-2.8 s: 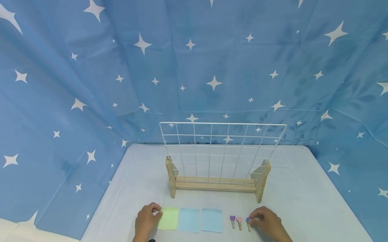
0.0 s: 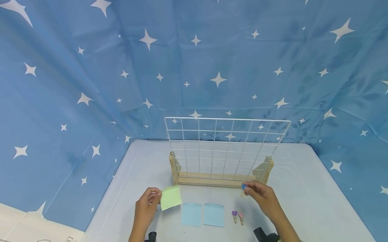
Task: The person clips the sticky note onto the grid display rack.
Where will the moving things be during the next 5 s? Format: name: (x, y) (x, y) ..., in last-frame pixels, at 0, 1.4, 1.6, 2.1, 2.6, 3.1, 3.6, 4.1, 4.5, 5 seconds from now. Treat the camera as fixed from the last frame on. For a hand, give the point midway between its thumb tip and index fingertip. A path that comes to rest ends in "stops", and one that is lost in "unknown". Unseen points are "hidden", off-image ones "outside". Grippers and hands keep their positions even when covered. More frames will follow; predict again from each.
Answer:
light green sticky note: (170, 198) (173, 195) (173, 195) (174, 194) (176, 192) (177, 190) (177, 186) (179, 182) (180, 179) (180, 178)
blue heart wooden clip: (244, 190) (241, 185) (240, 183) (237, 181) (235, 179) (233, 176) (231, 174) (228, 171) (228, 170) (225, 167)
left hand: (163, 193) (166, 191) (166, 190) (168, 188) (169, 187) (170, 184) (170, 181) (171, 176) (172, 173) (173, 172)
right hand: (247, 187) (244, 183) (243, 182) (241, 179) (238, 177) (236, 175) (235, 173) (231, 170) (231, 168) (229, 165)

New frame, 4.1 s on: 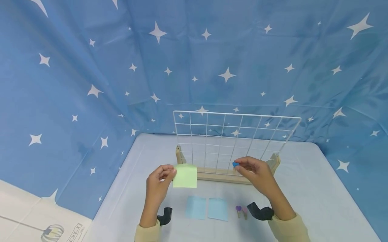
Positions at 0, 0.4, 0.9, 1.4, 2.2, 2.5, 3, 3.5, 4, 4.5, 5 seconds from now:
light green sticky note: (185, 176) (187, 174) (187, 172) (187, 168) (193, 162) (194, 161) (196, 161) (196, 160) (197, 158) (197, 154) (198, 152)
blue heart wooden clip: (235, 167) (235, 166) (232, 163) (232, 159) (229, 155) (228, 153) (226, 151) (224, 151) (224, 149) (222, 147) (220, 145)
left hand: (178, 170) (179, 168) (179, 166) (180, 162) (186, 156) (188, 155) (189, 154) (189, 154) (189, 152) (190, 148) (191, 146)
right hand: (238, 166) (238, 164) (236, 162) (235, 157) (233, 153) (232, 151) (230, 151) (229, 151) (228, 149) (227, 146) (225, 144)

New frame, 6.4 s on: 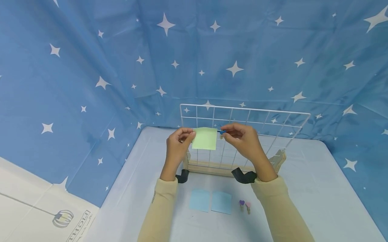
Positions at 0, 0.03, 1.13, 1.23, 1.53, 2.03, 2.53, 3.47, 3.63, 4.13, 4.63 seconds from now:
light green sticky note: (205, 138) (205, 138) (204, 135) (204, 135) (204, 133) (204, 133) (205, 130) stops
blue heart wooden clip: (221, 134) (221, 134) (217, 128) (217, 127) (217, 125) (214, 123) (213, 120) (209, 116) (207, 116) stops
left hand: (198, 133) (198, 132) (197, 129) (197, 128) (197, 127) (197, 126) (198, 124) (198, 122) stops
right hand: (226, 133) (226, 132) (222, 126) (222, 126) (222, 124) (220, 121) (220, 119) (215, 114) (213, 114) (210, 112) (215, 114)

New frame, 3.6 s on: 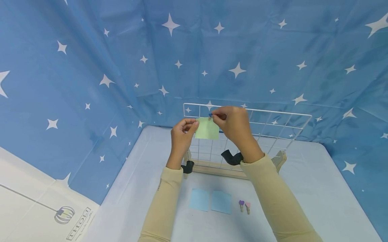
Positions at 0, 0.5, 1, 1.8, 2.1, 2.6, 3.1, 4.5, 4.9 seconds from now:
left hand: (201, 121) (201, 121) (201, 120) (200, 124) (197, 126) (197, 131) (200, 138) (200, 157) (199, 161)
right hand: (216, 114) (213, 112) (218, 114) (227, 124) (229, 128) (232, 135) (236, 141) (244, 161) (246, 166)

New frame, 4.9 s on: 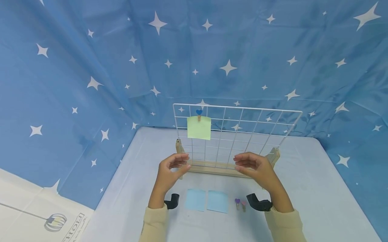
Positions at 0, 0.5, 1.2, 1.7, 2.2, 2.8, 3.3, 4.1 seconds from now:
left hand: (191, 162) (192, 167) (194, 173) (195, 177) (195, 179) (194, 181) (194, 183) (195, 185)
right hand: (239, 165) (242, 171) (246, 176) (247, 179) (246, 181) (245, 184) (244, 186) (244, 189)

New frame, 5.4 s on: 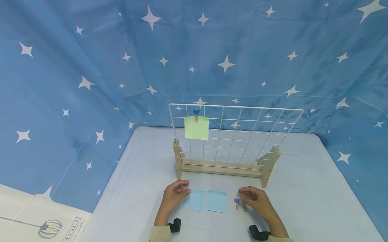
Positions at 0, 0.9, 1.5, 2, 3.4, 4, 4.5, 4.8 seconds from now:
light blue sticky note: (195, 200) (195, 200) (195, 201) (194, 200) (188, 195) (191, 194) (193, 195) (194, 196)
purple heart wooden clip: (237, 204) (237, 204) (237, 203) (237, 202) (243, 188) (243, 185) stops
left hand: (192, 188) (191, 190) (190, 192) (189, 192) (183, 188) (186, 187) (189, 188) (189, 188)
right hand: (243, 196) (241, 201) (241, 203) (243, 203) (247, 188) (247, 186) stops

